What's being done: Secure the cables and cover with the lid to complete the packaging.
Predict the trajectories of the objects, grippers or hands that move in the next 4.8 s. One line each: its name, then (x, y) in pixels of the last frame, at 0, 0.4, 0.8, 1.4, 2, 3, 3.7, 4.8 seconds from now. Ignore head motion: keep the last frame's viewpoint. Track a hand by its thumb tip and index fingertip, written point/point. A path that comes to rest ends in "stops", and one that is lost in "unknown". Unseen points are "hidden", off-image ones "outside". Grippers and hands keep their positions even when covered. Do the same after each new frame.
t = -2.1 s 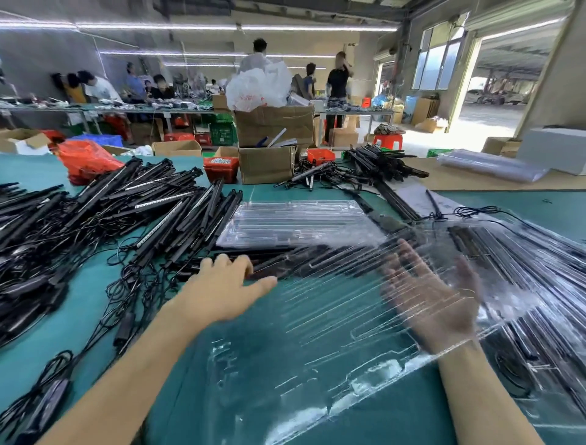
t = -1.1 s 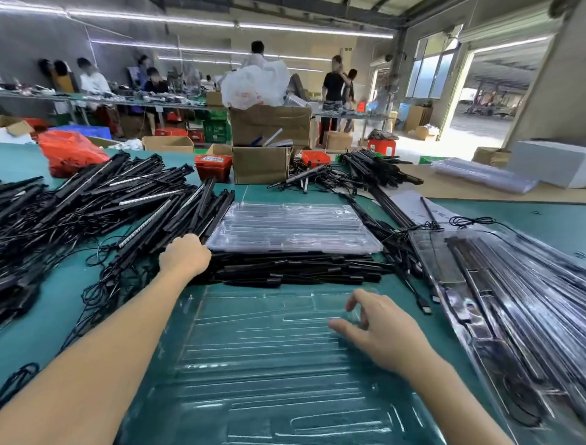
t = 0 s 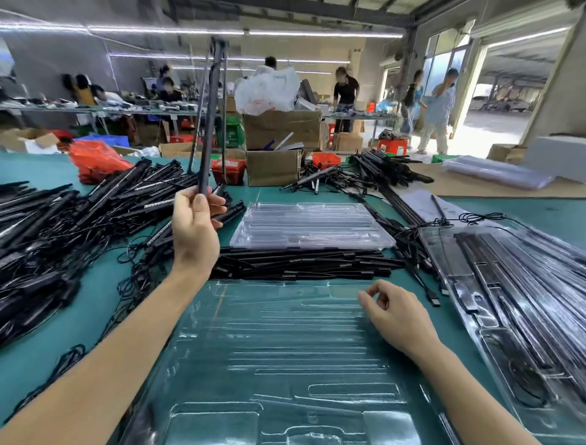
black LED lamp with cable: (210, 124) (325, 154) (364, 210) (354, 224) (341, 254) (341, 265) (379, 246) (313, 256)
black LED lamp with cable: hidden hidden hidden hidden hidden hidden (204, 269) (189, 311)
left hand: (196, 195)/(209, 191) (259, 242)/(271, 238) (278, 272)/(270, 269) (230, 250)/(235, 251) (176, 200)/(183, 204) (142, 204)/(143, 190) (172, 254)/(184, 252) (243, 188)/(234, 192)
right hand: (359, 292)/(368, 304) (356, 219)/(351, 213) (350, 193)/(341, 196) (364, 192)/(343, 194) (315, 249)/(310, 252) (336, 234)/(321, 240) (388, 218)/(373, 216) (276, 237)/(287, 236)

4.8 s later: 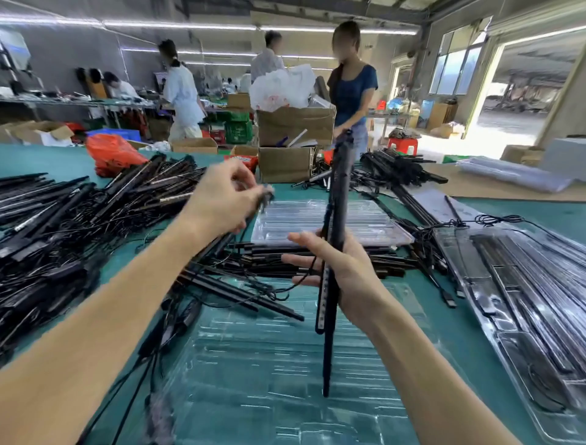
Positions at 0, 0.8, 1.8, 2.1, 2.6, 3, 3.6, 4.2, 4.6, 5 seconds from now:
black LED lamp with cable: (334, 252) (343, 262) (339, 280) (346, 301) (345, 299) (365, 296) (252, 264) (143, 238) (158, 265) (158, 265)
black LED lamp with cable: (238, 292) (238, 292) (238, 292) (241, 311) (227, 285) hidden hidden hidden hidden hidden
left hand: (264, 183)/(255, 187) (216, 311)/(209, 309) (191, 240)/(184, 252) (207, 299)/(180, 298) (193, 288)/(212, 274) unknown
right hand: (298, 233)/(307, 232) (328, 226)/(312, 232) (316, 243)/(299, 246) (310, 268)/(308, 276) (316, 274)/(328, 277) (338, 274)/(339, 280) (252, 225)/(247, 244) (347, 255)/(344, 252) (358, 288)/(358, 294) (357, 286)/(355, 289)

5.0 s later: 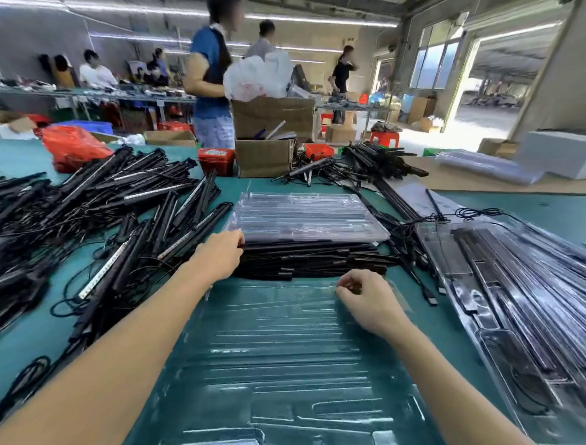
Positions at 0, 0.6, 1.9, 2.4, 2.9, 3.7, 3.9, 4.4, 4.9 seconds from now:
clear plastic blister tray: (286, 374) (286, 374) (286, 374) (286, 374) (290, 385) (292, 378) (292, 381) (294, 385) (294, 385)
long black rod: (307, 244) (287, 234) (305, 399) (306, 391) (301, 387) (297, 364) (296, 366) (300, 367) (295, 377)
short black pointed stake: hidden hidden hidden (336, 251) (354, 277) (361, 267) (356, 272) (370, 408) (369, 422)
left hand: (238, 248)/(239, 245) (207, 235)/(215, 226) (241, 405)/(234, 372) (239, 395)/(225, 366) (236, 389)/(231, 369) (228, 366)/(222, 354) (228, 362)/(225, 350) (235, 341)/(229, 338) (229, 322)/(227, 306)
right hand: (337, 287)/(335, 290) (356, 265)/(352, 261) (329, 272)/(327, 255) (341, 265)/(344, 259) (350, 283)/(356, 279) (353, 274)/(361, 269) (349, 280)/(355, 273) (378, 405)/(373, 382) (357, 397)/(355, 388)

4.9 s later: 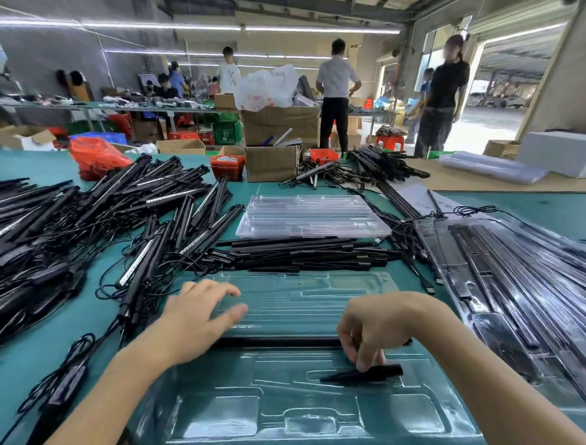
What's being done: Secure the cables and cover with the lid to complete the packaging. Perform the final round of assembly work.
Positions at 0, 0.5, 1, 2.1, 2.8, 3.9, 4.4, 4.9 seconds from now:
black LED lamp with cable: (142, 268) (132, 247) (144, 261) hidden hidden hidden hidden hidden
short black pointed stake: (363, 374) (351, 374) stops
black LED lamp with cable: (211, 232) (211, 232) (212, 232) (229, 98) (406, 151) (437, 164) (444, 143) (409, 176)
left hand: (244, 304)/(242, 292) (166, 267)/(158, 270) (225, 241)/(206, 244) (198, 116)/(208, 132) (252, 245)/(251, 257) (158, 285)/(109, 326) (186, 238)/(175, 254) (218, 189)/(249, 201)
right hand: (357, 368)/(355, 360) (359, 387)/(355, 360) (324, 349)/(343, 346) (313, 225)/(312, 226) (365, 140)/(343, 159) (404, 142)/(407, 162) (415, 124)/(403, 138) (368, 156)/(362, 180)

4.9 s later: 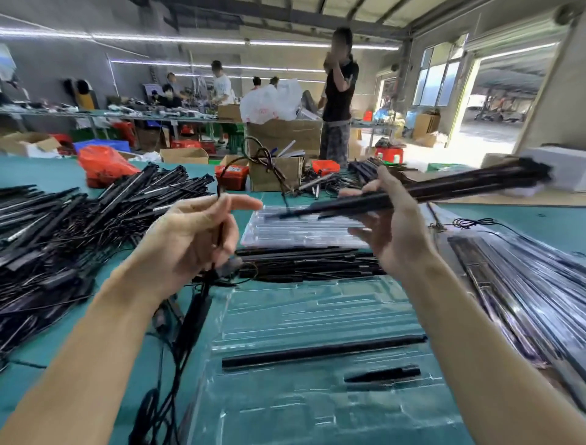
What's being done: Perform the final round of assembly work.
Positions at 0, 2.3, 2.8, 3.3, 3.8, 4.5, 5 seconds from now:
black LED lamp with cable: (412, 193) (329, 302) (328, 304) (342, 296) (355, 294) (368, 293) (377, 280)
tangled bundle of black cables: hidden (179, 390) (141, 423) (145, 305) (228, 351) (194, 372) (176, 353)
left hand: (234, 203)/(260, 213) (217, 406)/(221, 358) outside/(136, 429) (82, 297)/(108, 287) (255, 328)/(237, 318) (97, 258)/(114, 244) (177, 311)/(192, 304)
right hand: (372, 173)/(367, 195) (318, 276)/(321, 289) (316, 281)/(317, 293) (337, 272)/(328, 278) (357, 267)/(348, 264) (373, 267)/(366, 262) (379, 260)/(370, 254)

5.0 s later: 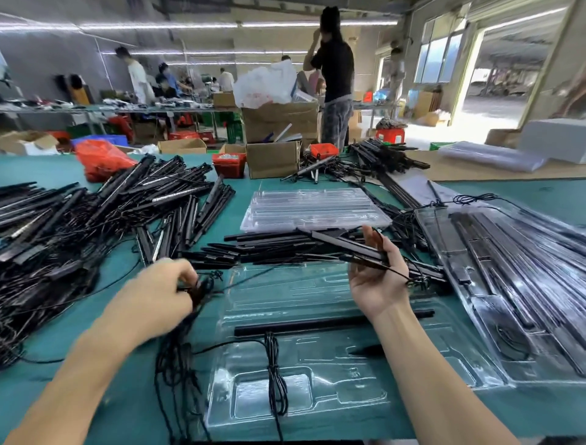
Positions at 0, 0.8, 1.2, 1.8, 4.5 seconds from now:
black LED lamp with cable: (375, 257) (350, 251) (378, 227) (360, 235) (354, 216)
tangled bundle of black cables: (181, 335) (162, 318) (129, 296) (165, 303) (175, 312)
left hand: (180, 294)/(194, 287) (199, 296)/(199, 277) (95, 242)/(112, 247) (214, 262)/(217, 251) (229, 250)/(232, 253)
right hand: (376, 237)/(367, 232) (348, 229)/(336, 231) (385, 201)/(380, 204) (384, 203)/(377, 219) (347, 158)/(313, 152)

